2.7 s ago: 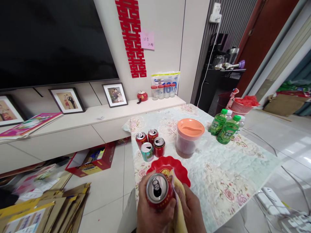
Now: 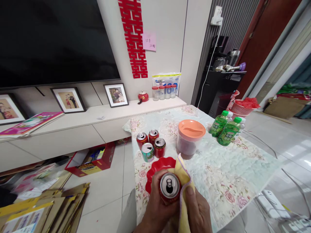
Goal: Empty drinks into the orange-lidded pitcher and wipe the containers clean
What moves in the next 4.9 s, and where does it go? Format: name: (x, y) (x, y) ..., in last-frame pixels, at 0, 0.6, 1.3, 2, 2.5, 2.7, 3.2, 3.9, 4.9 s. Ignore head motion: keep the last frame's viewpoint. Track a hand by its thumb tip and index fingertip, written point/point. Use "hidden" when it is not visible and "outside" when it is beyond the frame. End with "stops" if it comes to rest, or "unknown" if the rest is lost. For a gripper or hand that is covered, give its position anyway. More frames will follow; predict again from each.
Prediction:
red drink can: (170, 189) (168, 184) (165, 182) (164, 181) (164, 179) (163, 177) (163, 181) stops
yellow cloth: (184, 197) (178, 196) (180, 205) (179, 206) (166, 205) (162, 206) (171, 206) (176, 213) (177, 211)
left hand: (181, 195)/(167, 173) (179, 192)/(170, 171) (171, 192)/(162, 167) (172, 188)/(164, 167) (167, 181)/(163, 169) (163, 179)/(161, 170) (170, 186)/(163, 169) (168, 186)/(161, 167) (167, 190)/(165, 170)
right hand: (187, 185)/(175, 187) (177, 167)/(172, 177) (175, 177)/(173, 183) (187, 180)/(177, 172) (170, 190)/(160, 191) (164, 186)/(156, 186) (176, 191)/(165, 192) (176, 183)/(168, 180) (176, 175)/(169, 173)

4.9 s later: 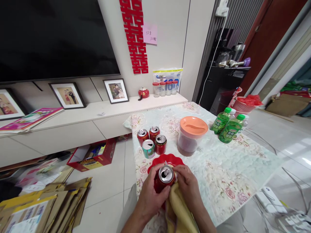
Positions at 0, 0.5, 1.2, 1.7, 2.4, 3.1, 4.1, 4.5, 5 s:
yellow cloth: (178, 207) (177, 207) (177, 204) (175, 200) (177, 202) (176, 205) (179, 209) (179, 204) (180, 210)

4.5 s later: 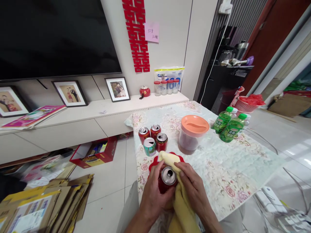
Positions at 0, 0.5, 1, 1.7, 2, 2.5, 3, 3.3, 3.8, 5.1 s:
yellow cloth: (180, 201) (180, 206) (178, 204) (179, 204) (179, 206) (180, 204) (180, 206) (180, 209) (181, 204) (178, 205)
left hand: (172, 184)/(164, 161) (166, 187)/(166, 165) (170, 185)/(169, 165) (168, 185)/(169, 165) (166, 188)/(167, 164) (170, 187)/(167, 161) (168, 189)/(168, 167) (172, 187)/(166, 162) (170, 186)/(166, 161) (169, 185)/(160, 163)
right hand: (180, 172)/(173, 165) (178, 175)/(170, 172) (177, 176)/(168, 172) (182, 172)/(174, 166) (178, 174)/(169, 172) (181, 174)/(174, 171) (176, 173)/(169, 172) (178, 176)/(170, 174) (181, 171)/(174, 165) (174, 175)/(167, 172)

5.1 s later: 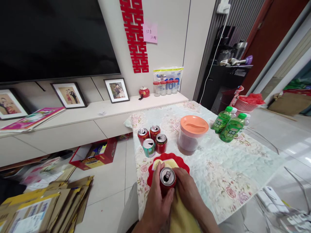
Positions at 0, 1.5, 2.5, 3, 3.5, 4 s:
red drink can: (167, 181) (167, 180) (168, 182) (162, 178) (166, 180) (177, 176)
left hand: (168, 186)/(160, 164) (173, 185)/(163, 168) (171, 188)/(164, 169) (168, 180)/(158, 164) (174, 183)/(162, 163) (169, 185)/(165, 163)
right hand: (174, 176)/(167, 173) (178, 178)/(170, 174) (174, 180)/(167, 179) (173, 182)/(166, 181) (169, 189)/(171, 166) (170, 188)/(178, 161)

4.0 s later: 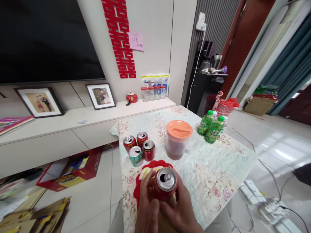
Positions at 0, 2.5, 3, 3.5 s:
red drink can: (163, 184) (228, 139) stops
right hand: (157, 199)/(165, 168) (224, 137)/(228, 136) (223, 138)/(227, 137) (226, 148)/(230, 146)

